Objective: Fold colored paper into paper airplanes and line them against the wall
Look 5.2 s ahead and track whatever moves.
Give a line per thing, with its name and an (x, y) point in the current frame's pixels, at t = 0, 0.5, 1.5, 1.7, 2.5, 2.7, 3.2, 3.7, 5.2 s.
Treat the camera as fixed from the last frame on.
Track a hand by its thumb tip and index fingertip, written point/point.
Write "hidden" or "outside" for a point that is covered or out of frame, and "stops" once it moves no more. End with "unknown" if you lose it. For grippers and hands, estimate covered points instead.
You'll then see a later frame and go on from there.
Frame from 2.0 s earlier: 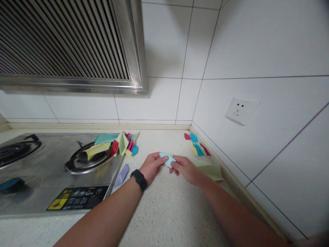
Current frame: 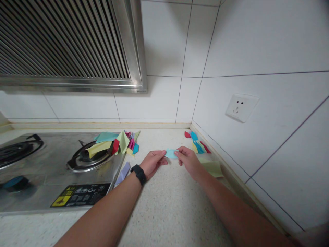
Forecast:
light blue folded paper: (171, 154) (171, 153) (169, 152) (169, 148) (167, 150) (168, 150) (168, 152) (170, 155) (187, 135)
left hand: (166, 152)/(169, 157) (164, 150)/(166, 155) (164, 150)/(164, 151) (168, 154)/(167, 154) (167, 154)/(166, 153) (168, 154)/(168, 150) (169, 155)/(168, 156) (170, 159)/(169, 158) (190, 137)/(187, 139)

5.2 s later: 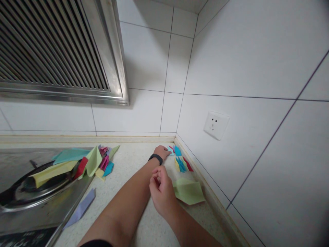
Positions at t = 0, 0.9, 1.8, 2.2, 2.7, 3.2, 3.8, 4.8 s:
bright turquoise folded paper: (108, 169) (108, 169) (108, 169) (108, 169) (108, 169) (108, 169) (108, 169) (115, 168)
left hand: (172, 152)/(169, 155) (169, 153)/(169, 154) (170, 153)/(169, 157) (169, 153)/(169, 156) (171, 156)/(170, 150) (171, 156)/(170, 150) (153, 145)/(156, 141) (110, 174)/(108, 171)
right hand: (153, 180)/(152, 174) (152, 181)/(149, 179) (151, 183)/(147, 181) (151, 184)/(146, 182) (150, 184)/(146, 183) (150, 184)/(146, 183) (150, 182)/(148, 179) (148, 183)/(146, 182)

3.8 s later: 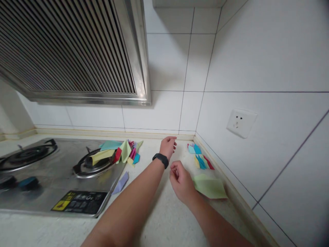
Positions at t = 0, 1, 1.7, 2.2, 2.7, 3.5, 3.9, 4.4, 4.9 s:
bright turquoise folded paper: (137, 159) (142, 159) (167, 168) (165, 169) (165, 169) (165, 170) (166, 172) (165, 169) (167, 165)
left hand: (175, 141)/(177, 138) (139, 163)/(138, 160) (162, 173)/(164, 170) (161, 172)/(162, 170) (159, 169)/(160, 169) (159, 169)/(160, 171) (160, 172)/(161, 174) (158, 170)/(159, 170) (158, 170)/(159, 164)
right hand: (173, 172)/(172, 170) (172, 174)/(170, 172) (175, 166)/(175, 160) (172, 169)/(172, 167) (173, 167)/(172, 168) (171, 171)/(170, 171) (172, 171)/(171, 173) (173, 172)/(172, 169) (176, 167)/(176, 165)

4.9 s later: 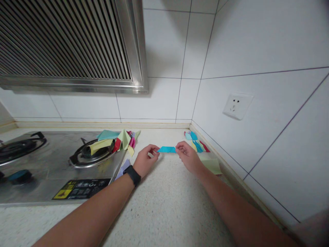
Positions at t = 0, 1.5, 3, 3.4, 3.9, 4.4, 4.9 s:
bright turquoise folded paper: (168, 150) (163, 152) (195, 145) stops
left hand: (159, 154)/(160, 149) (156, 148)/(157, 148) (161, 158)/(163, 158) (162, 164)/(165, 163) stops
right hand: (176, 150)/(176, 149) (176, 156)/(175, 156) (196, 150)/(199, 153) stops

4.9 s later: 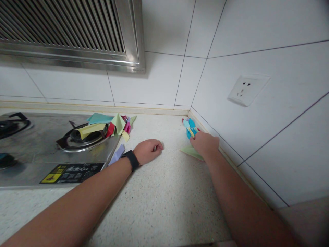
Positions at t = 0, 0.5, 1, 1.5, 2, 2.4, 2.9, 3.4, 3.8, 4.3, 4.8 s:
magenta folded paper: (127, 128) (127, 128) (127, 128) (127, 128) (132, 126) (136, 125) (141, 124) (165, 142) (164, 146) (165, 147) (165, 148)
left hand: (159, 150)/(162, 150) (160, 150)/(163, 151) (160, 150)/(162, 151) (161, 155)/(161, 155) (138, 136)/(137, 131) (137, 136)/(131, 132) (140, 133)/(142, 128) (158, 144)/(162, 142) (163, 148)/(165, 145) (164, 148)/(163, 150) (165, 150)/(164, 152)
right hand: (193, 138)/(197, 140) (194, 138)/(197, 140) (190, 132)/(192, 137) (167, 150)/(169, 154) (167, 150)/(169, 153) (167, 151)/(168, 154) (168, 149)/(169, 152) (169, 144)/(168, 136) (167, 146)/(167, 144) (166, 146)/(166, 146) (166, 147)/(167, 147)

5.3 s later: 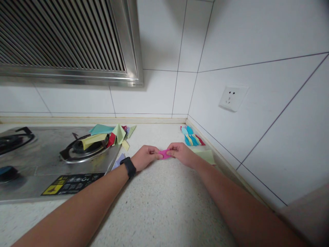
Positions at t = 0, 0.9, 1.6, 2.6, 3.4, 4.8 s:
magenta folded paper: (164, 154) (166, 148) (162, 150) (164, 151) (164, 155) (163, 147)
left hand: (164, 157)/(162, 158) (160, 149)/(159, 153) (157, 144)/(157, 149) (159, 148)/(160, 150) (165, 158)/(163, 159) (161, 150)/(161, 150)
right hand: (167, 153)/(167, 154) (169, 147)/(170, 149) (167, 151)/(168, 154) (165, 152)/(166, 152) (166, 154)/(166, 155) (166, 150)/(166, 150)

